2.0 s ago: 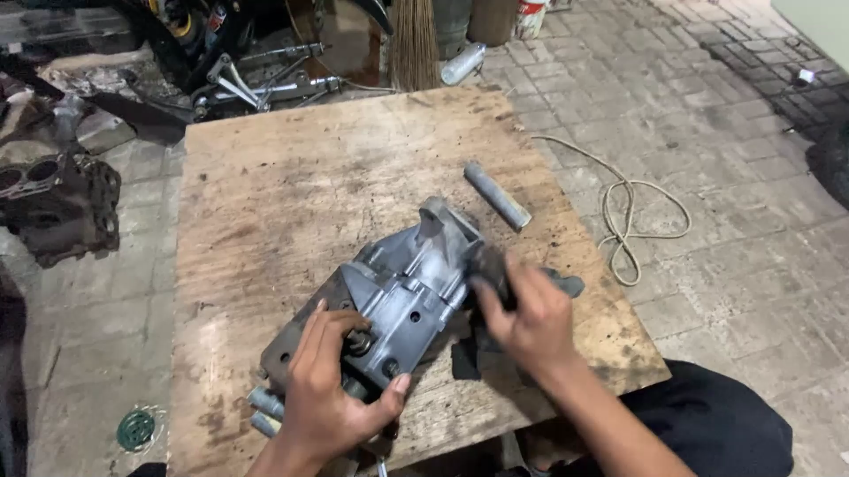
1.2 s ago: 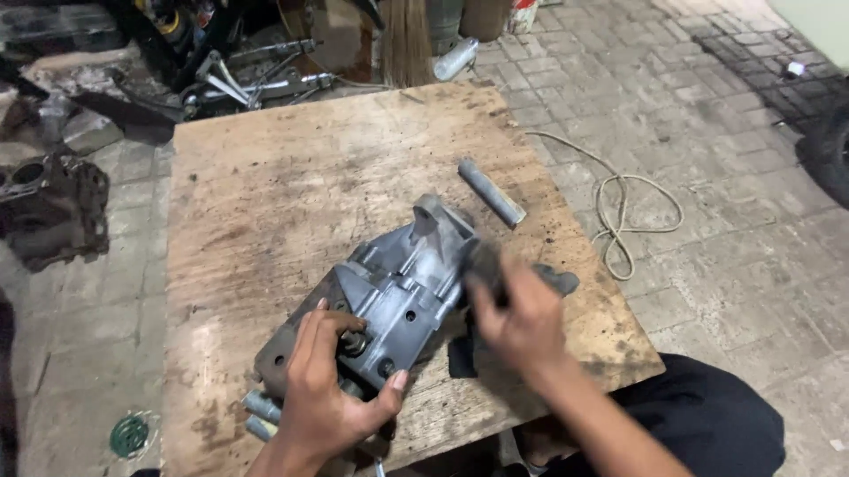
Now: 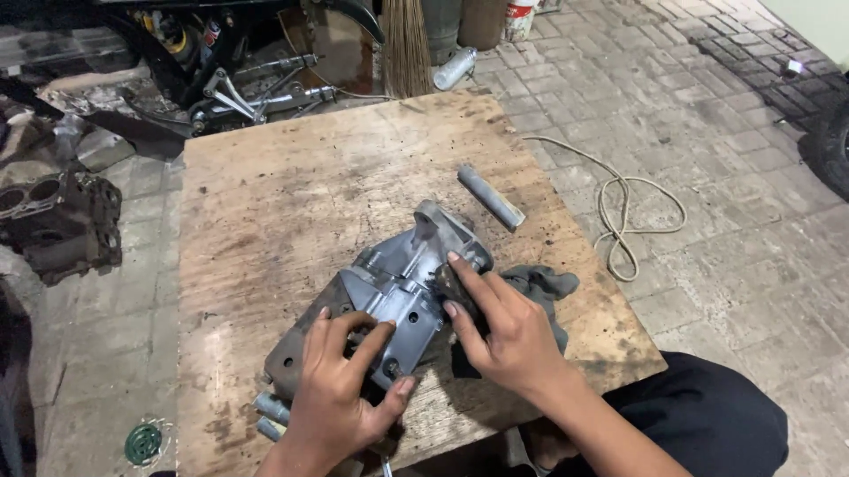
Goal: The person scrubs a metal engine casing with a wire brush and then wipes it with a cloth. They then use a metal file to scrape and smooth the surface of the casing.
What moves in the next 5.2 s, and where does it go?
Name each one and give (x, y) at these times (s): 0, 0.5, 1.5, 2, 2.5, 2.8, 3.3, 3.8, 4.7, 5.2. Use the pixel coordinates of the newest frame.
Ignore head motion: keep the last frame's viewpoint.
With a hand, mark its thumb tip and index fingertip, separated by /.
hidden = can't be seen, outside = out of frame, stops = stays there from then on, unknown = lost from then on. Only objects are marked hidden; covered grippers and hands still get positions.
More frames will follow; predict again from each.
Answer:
dark wire brush: (459, 294) (460, 297) (432, 361) (435, 366) (458, 341) (433, 375) (442, 365) (508, 338) (437, 382) (478, 395)
left hand: (410, 377)/(390, 326) (422, 382)/(390, 321) (420, 385)/(376, 318) (393, 415)/(380, 325) (391, 412)/(381, 328) (408, 396)/(386, 328) (403, 382)/(383, 340) (417, 384)/(381, 324) (403, 404)/(365, 312) (409, 403)/(364, 313)
right hand: (451, 308)/(455, 258) (454, 315)/(458, 263) (427, 379)/(425, 329) (434, 381)/(436, 330) (457, 352)/(460, 308) (436, 391)/(432, 338) (441, 397)/(445, 319) (514, 370)/(519, 322) (435, 425)/(438, 372) (450, 427)/(478, 432)

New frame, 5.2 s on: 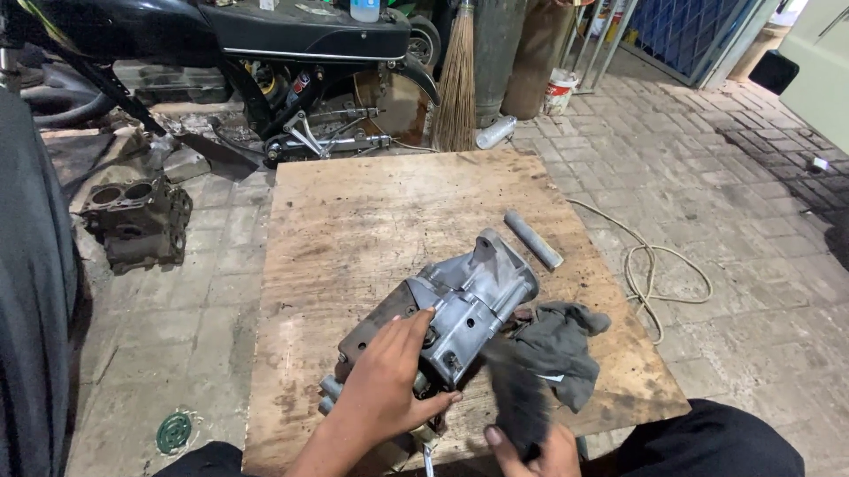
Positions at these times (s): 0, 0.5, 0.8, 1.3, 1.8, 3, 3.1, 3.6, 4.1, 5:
dark wire brush: (519, 400) (481, 398) (512, 386) (534, 396) (496, 416) (559, 308) stops
small black sandpaper piece: (504, 375) (504, 375) (504, 375) (504, 375) (504, 375) (504, 375) (504, 375) (504, 375) (520, 359) (513, 369)
left hand: (459, 396)/(432, 311) (460, 399)/(433, 311) (461, 399)/(433, 311) (464, 396)/(434, 311) (462, 397)/(433, 311) (455, 371)/(433, 308) stops
right hand: (489, 429)/(513, 440) (467, 432)/(479, 413) (484, 427)/(495, 424) (503, 429)/(510, 413) (472, 428)/(492, 420) (526, 357)/(526, 334) (519, 383)/(526, 373) (521, 390)/(520, 380) (535, 360)/(517, 344) (530, 381)/(522, 359)

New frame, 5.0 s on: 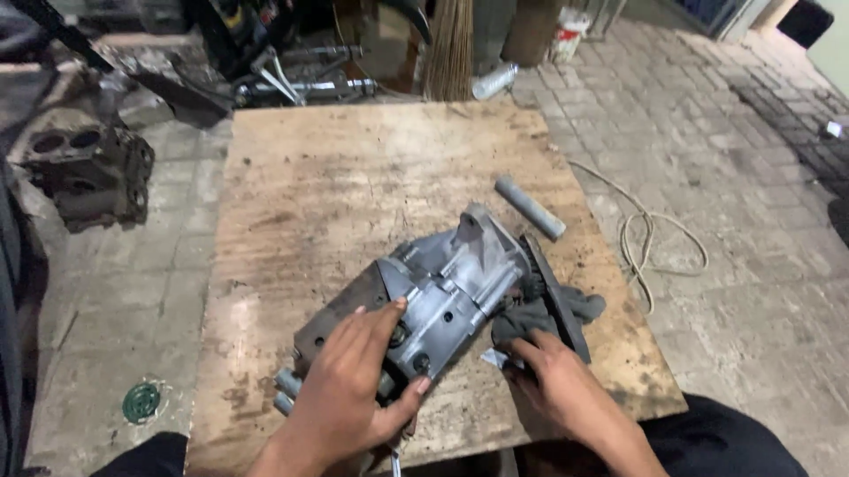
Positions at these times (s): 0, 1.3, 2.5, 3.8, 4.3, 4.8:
small black sandpaper piece: (496, 359) hidden (470, 345) (463, 351) (438, 361) (444, 359)
right hand: (514, 374)/(506, 349) (452, 348)/(494, 314) (469, 356)/(464, 355) (463, 359)/(464, 367) (444, 376)/(435, 361) (449, 370)/(437, 358)

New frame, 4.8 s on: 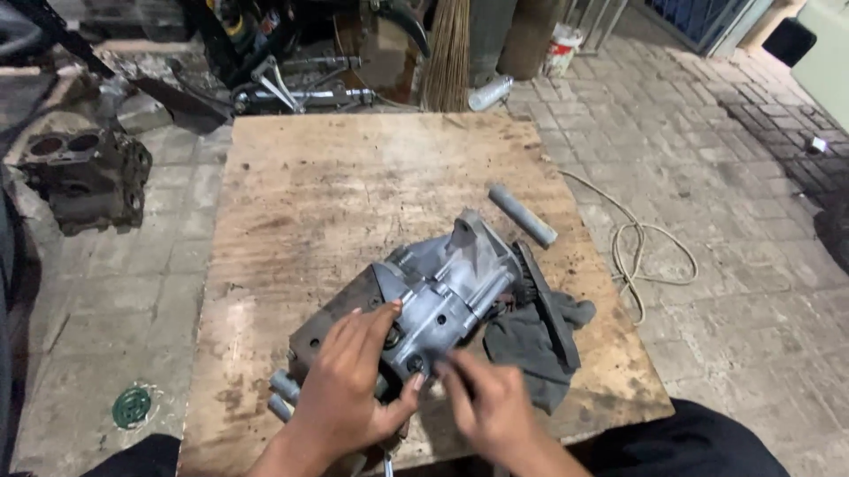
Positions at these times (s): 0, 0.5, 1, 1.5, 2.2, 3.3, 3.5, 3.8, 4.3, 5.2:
small black sandpaper piece: (438, 360) (451, 350) (454, 339) (449, 353) (442, 354) (436, 354) (447, 327) (448, 330) (455, 335) (467, 327)
right hand: (442, 371)/(430, 360) (448, 360)/(445, 364) (453, 349)/(449, 344) (454, 358)/(442, 349) (439, 364)/(432, 351) (436, 359)/(428, 342) (451, 333)/(443, 330) (451, 336)/(447, 351) (457, 348)/(454, 340) (470, 339)/(475, 341)

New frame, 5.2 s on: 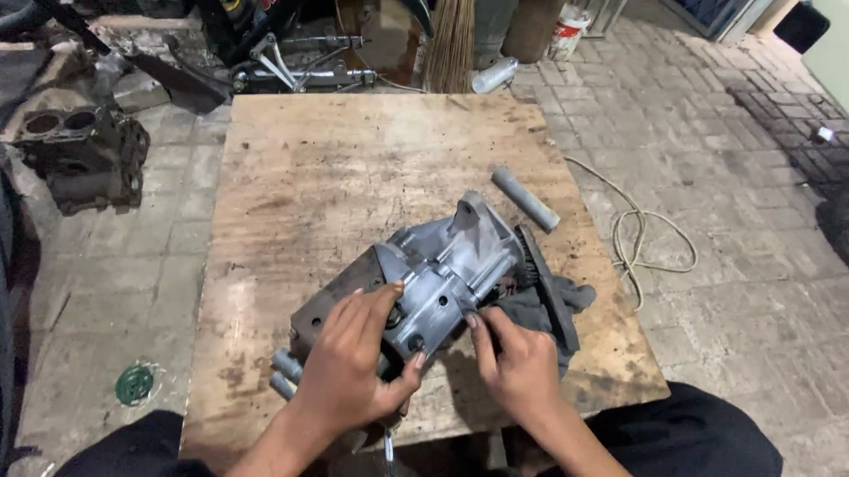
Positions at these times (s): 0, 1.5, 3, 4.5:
small black sandpaper piece: (471, 310) (472, 311) (474, 305) (448, 342)
right hand: (473, 322)/(478, 324) (475, 315)/(469, 319) (472, 317)/(467, 320) (451, 354)/(454, 361)

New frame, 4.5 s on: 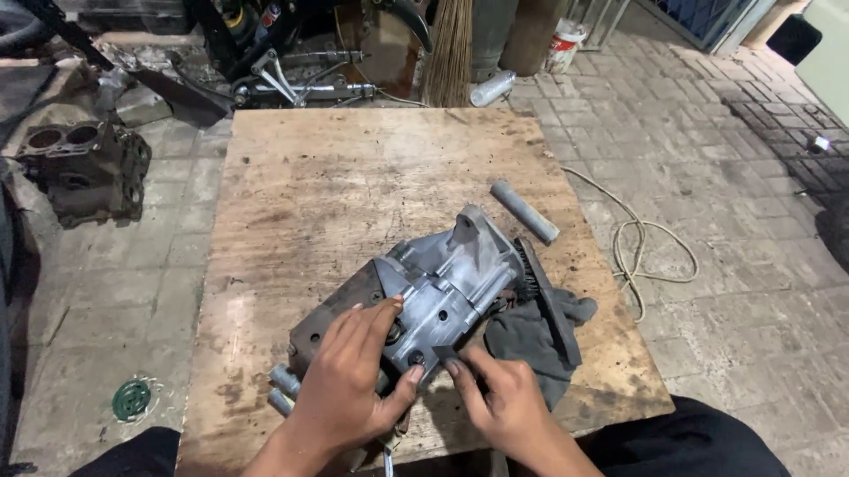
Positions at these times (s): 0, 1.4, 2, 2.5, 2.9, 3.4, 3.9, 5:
small black sandpaper piece: (448, 356) (460, 354) (464, 344) (479, 322) (478, 321) (468, 334) (458, 337) (437, 361)
right hand: (451, 369)/(454, 376) (452, 369)/(451, 376) (460, 359)/(453, 371) (476, 335)/(469, 343) (474, 335)/(468, 339) (462, 354)/(461, 362) (459, 352)/(465, 357) (447, 374)/(450, 377)

